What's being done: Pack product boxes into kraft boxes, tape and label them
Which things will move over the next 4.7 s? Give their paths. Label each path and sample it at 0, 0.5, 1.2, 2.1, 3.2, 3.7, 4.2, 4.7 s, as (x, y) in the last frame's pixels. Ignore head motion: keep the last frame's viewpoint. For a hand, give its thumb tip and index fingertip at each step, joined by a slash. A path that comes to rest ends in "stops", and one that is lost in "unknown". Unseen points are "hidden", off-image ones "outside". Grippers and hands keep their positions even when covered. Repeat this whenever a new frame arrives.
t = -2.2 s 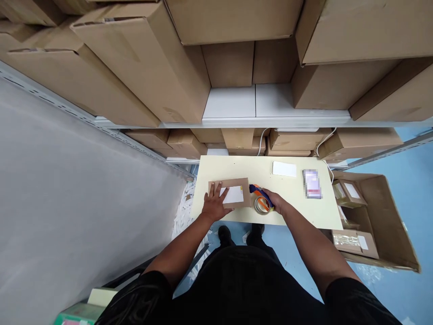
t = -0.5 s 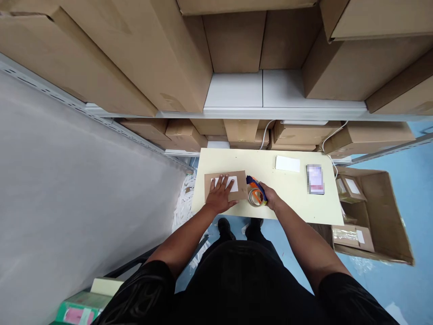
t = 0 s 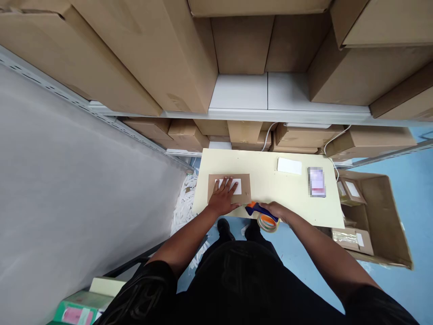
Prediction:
small kraft shipping box: (229, 190) (229, 188) (228, 189) (231, 190) (237, 180) stops
orange and blue tape dispenser: (263, 217) (266, 218) (276, 163) (264, 90) stops
left hand: (240, 205)/(237, 182) (239, 204)/(236, 182) (214, 197)/(206, 187) (212, 206)/(210, 192) (254, 175)/(255, 173) (284, 167)/(286, 166) (280, 166)/(282, 167) (287, 159)/(290, 162)
right hand: (261, 205)/(268, 213) (267, 211)/(273, 222) (286, 167)/(286, 175) (257, 193)/(257, 192) (276, 196)/(272, 200) (295, 196)/(294, 200) (296, 194)/(294, 198) (297, 184)/(296, 184)

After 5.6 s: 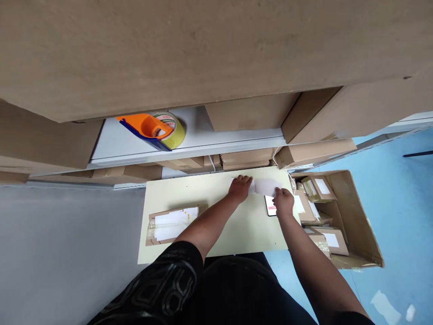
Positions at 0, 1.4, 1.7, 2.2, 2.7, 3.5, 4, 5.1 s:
white shipping label: (268, 187) (186, 242) (185, 247) (190, 255) (181, 256) (151, 259) (159, 265) (152, 266)
left hand: (247, 187)/(252, 178) (122, 261)/(136, 261) (120, 275)/(132, 271) (127, 282)/(139, 276) (116, 287)/(128, 282) outside outside outside
right hand: (277, 186)/(277, 194) (187, 237)/(197, 238) (184, 241)/(196, 243) (189, 247)/(199, 248) (181, 260)/(190, 249) outside/(117, 316) outside/(128, 321) (119, 320)/(132, 308)

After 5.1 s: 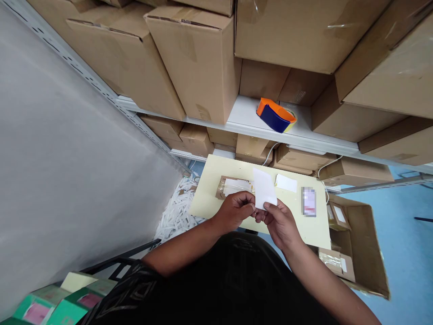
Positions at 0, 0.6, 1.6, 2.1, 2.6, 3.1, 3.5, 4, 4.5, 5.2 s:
small kraft shipping box: (236, 188) (236, 188) (236, 188) (236, 188) (236, 188) (239, 191) (241, 192) (280, 191) (346, 224) (334, 214)
white shipping label: (265, 190) (246, 194) (251, 189) (252, 196) (247, 192) (240, 192) (242, 192) (276, 188) (344, 221) (335, 212)
left hand: (258, 208)/(254, 210) (243, 202)/(241, 204) unknown
right hand: (263, 203)/(260, 204) (248, 197)/(246, 201) (244, 188)/(246, 189) (250, 195)/(251, 195) (253, 197)/(253, 194) (248, 199)/(246, 197) (254, 199)/(258, 194) (320, 218)/(316, 213) outside (362, 248)/(355, 246)

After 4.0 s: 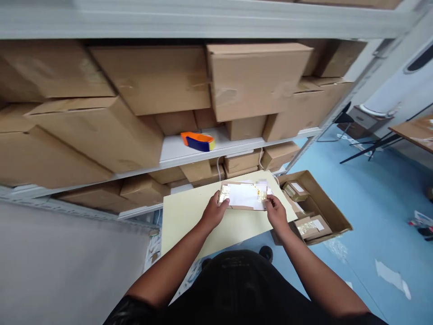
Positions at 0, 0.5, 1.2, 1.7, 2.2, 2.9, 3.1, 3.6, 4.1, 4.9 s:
small kraft shipping box: (244, 195) (301, 192) (296, 192) stops
white shipping label: (244, 194) (297, 192) (293, 191) stops
left hand: (228, 199)/(224, 190) (320, 177)/(313, 173) (279, 176)/(278, 180) (250, 207)/(250, 210) (262, 225)/(262, 226) outside outside unknown
right hand: (266, 200)/(266, 197) (354, 201)/(348, 199) (311, 204)/(309, 206) (277, 191)/(271, 186) (278, 194)/(273, 191) (227, 266)/(222, 254) (206, 316)/(202, 299) outside outside unknown

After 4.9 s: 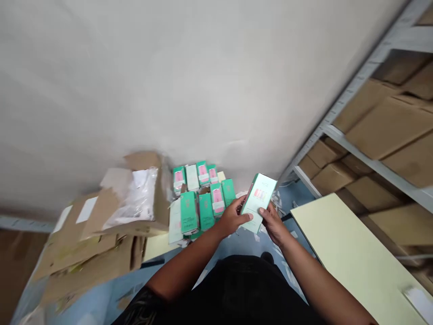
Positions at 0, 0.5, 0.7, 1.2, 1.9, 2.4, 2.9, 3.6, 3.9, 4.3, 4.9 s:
green and white product box: (258, 202) (362, 228) (376, 238) (396, 243) (421, 248) outside outside outside outside outside outside
mint green bottle: hidden hidden hidden hidden hidden hidden hidden (392, 256) (405, 255) outside (426, 221)
left hand: (254, 216)/(251, 196) (332, 228)/(327, 224) (365, 236)/(361, 229) (370, 234)/(376, 235) (381, 248)/(387, 248) (394, 239)/(390, 237) unknown
right hand: (260, 208)/(256, 199) (341, 233)/(351, 231) (352, 242)/(362, 242) (365, 255)/(368, 244) (371, 254)/(379, 249) (380, 256)/(390, 248) (385, 248)/(386, 242) (379, 260)/(397, 255) (376, 257)/(389, 256) outside outside/(426, 237)

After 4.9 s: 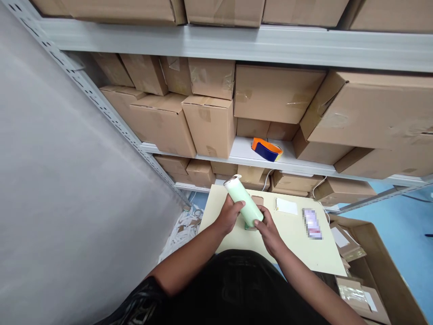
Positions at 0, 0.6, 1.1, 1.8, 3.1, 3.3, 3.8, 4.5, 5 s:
mint green bottle: (244, 202) (245, 201) (245, 204) (246, 211) (270, 205) (265, 208) (259, 216) hidden hidden
left hand: (246, 202)/(242, 193) (239, 192)/(241, 188) (243, 199)/(239, 189) (246, 205)/(248, 196) (253, 213)/(248, 209) (252, 215)/(248, 214) (251, 216)/(247, 218) (255, 217)/(254, 199) (257, 222)/(260, 218)
right hand: (253, 220)/(254, 208) (254, 218)/(247, 209) (251, 223)/(246, 216) (257, 207)/(255, 197) (277, 195)/(284, 188) (267, 206)/(275, 194) (255, 221)/(259, 208) (264, 226)/(262, 219) (264, 226)/(266, 220)

